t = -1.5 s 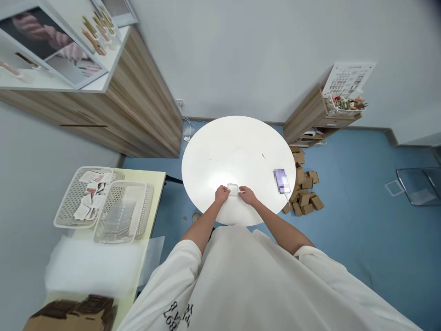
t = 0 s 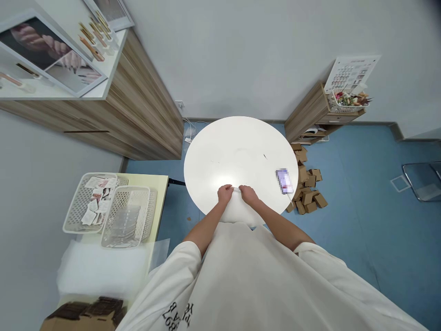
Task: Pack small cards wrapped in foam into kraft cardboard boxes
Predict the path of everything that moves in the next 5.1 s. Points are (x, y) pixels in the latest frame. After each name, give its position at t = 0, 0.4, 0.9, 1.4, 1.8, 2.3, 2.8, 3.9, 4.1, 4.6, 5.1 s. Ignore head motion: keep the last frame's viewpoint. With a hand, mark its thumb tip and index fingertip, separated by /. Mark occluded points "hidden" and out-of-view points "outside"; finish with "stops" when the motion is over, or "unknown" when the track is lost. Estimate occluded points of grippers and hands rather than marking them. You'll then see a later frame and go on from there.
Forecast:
small white card with pink pattern: hidden hidden hidden hidden hidden hidden hidden hidden (20, 204) (100, 191) (209, 186)
left hand: (232, 188)/(232, 187) (231, 191)/(231, 188) (229, 201)/(230, 195) (237, 196)/(235, 186) (229, 199)/(227, 192) (190, 203)/(188, 198) (123, 216)/(123, 209) (98, 192)/(91, 187) (92, 193)/(88, 189) (140, 179)/(144, 176) (214, 182)/(214, 181)
right hand: (242, 192)/(239, 193) (243, 195)/(238, 194) (246, 192)/(244, 185) (244, 193)/(243, 187) (249, 197)/(246, 192) (215, 191)/(210, 188) (146, 206)/(141, 206) (106, 196)/(102, 197) (99, 196)/(91, 188) (149, 179)/(152, 180) (224, 181)/(223, 179)

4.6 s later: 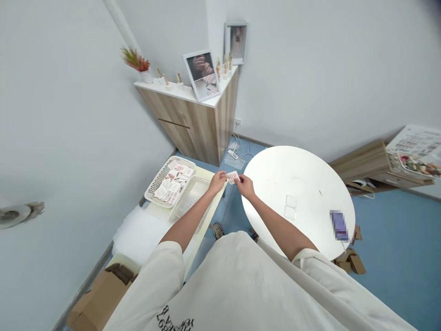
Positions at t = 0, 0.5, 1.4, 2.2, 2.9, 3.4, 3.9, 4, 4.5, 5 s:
small clear hinged plastic case: (291, 207) (291, 207) (291, 207) (292, 207) (293, 211) (291, 210) (288, 209) (288, 209) (265, 199) (265, 199)
small white card with pink pattern: (232, 177) (281, 199) (290, 213) (265, 199) stops
left hand: (227, 176)/(227, 174) (281, 200)/(279, 199) (289, 216)/(290, 211) (294, 204)/(288, 197) (298, 205)/(292, 198) (290, 207)/(290, 202) (287, 224)/(291, 216) (286, 227)/(291, 219) (285, 229)/(290, 221) (265, 218)/(269, 210)
right hand: (236, 179)/(235, 179) (294, 202)/(290, 200) (301, 217)/(296, 215) (305, 204)/(301, 201) unknown

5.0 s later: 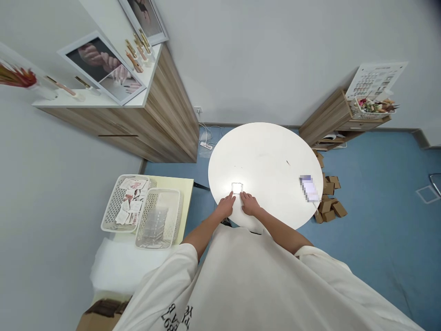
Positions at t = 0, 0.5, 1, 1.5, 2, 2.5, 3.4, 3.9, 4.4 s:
translucent white foam sheet: hidden hidden hidden hidden hidden (126, 280) (144, 283) (169, 275) (206, 251)
left hand: (233, 208)/(237, 198) (225, 209)/(232, 199) (233, 232)/(235, 219) (206, 267)/(205, 251) (167, 298)/(170, 282) (159, 300)/(164, 283) (171, 302)/(174, 291) (177, 297)/(180, 283) (206, 267)/(208, 254)
right hand: (244, 207)/(241, 193) (241, 208)/(239, 192) (247, 223)/(245, 211) (224, 254)/(220, 241) (182, 285)/(179, 272) (179, 288)/(178, 277) (186, 280)/(182, 270) (202, 275)/(199, 259) (237, 242)/(235, 229)

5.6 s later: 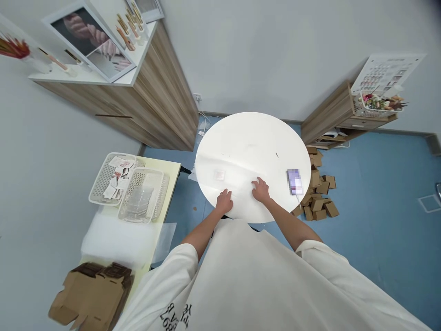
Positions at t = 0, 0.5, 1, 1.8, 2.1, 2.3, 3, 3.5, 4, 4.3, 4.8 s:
small clear hinged plastic case: (219, 175) (219, 175) (219, 175) (220, 175) (221, 175) (227, 177) (244, 179) (242, 179) (242, 179) (241, 177) hidden
small white card with pink pattern: (219, 175) (219, 175) (219, 175) (220, 175) (221, 175) (227, 177) (244, 179) (243, 180) hidden hidden hidden
translucent white foam sheet: (229, 179) (241, 166) (241, 169) stops
left hand: (230, 200)/(231, 192) (230, 197)/(233, 189) (233, 200)/(239, 194) (214, 181)/(221, 175) (215, 180)/(221, 174) (223, 183)/(227, 176) (240, 185)/(245, 179) (241, 196)/(240, 186) (234, 180)/(235, 178) (239, 191)/(245, 187) (238, 185)/(243, 180)
right hand: (256, 189)/(253, 182) (255, 192)/(254, 186) (245, 193)/(245, 185) (247, 196)/(246, 189) (249, 198)/(247, 192) (251, 198)/(249, 192) (254, 197)/(251, 196) (254, 191)/(252, 191) (252, 184)/(252, 185) (252, 181)/(252, 184) (256, 182)/(254, 176)

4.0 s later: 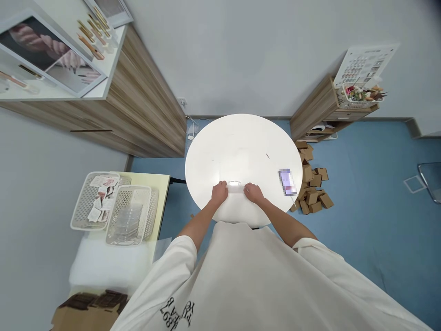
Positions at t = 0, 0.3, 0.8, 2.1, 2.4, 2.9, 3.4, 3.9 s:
left hand: (226, 189)/(227, 186) (232, 199)/(238, 194) (231, 192)/(236, 186) (231, 199)/(237, 187) (233, 202)/(237, 190) (235, 193)/(240, 187) (234, 199)/(240, 185) (234, 201)/(241, 193)
right hand: (245, 190)/(245, 190) (245, 187)/(245, 189) (249, 188)/(246, 181) (241, 190)/(240, 187) (238, 200)/(238, 192) (243, 191)/(240, 186) (251, 194)/(254, 186) (247, 193)/(255, 191)

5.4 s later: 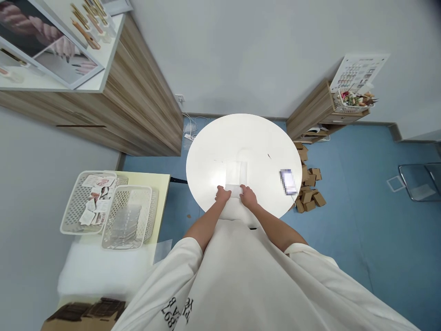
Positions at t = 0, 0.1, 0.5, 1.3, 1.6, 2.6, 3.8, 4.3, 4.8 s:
right hand: (242, 195)/(241, 187) (242, 195)/(241, 187) (242, 195)/(241, 187) (248, 197)/(242, 189) (248, 199)/(242, 190) (241, 191)/(241, 189) (243, 198)/(240, 191) (245, 180)/(244, 174) (241, 187)/(241, 176)

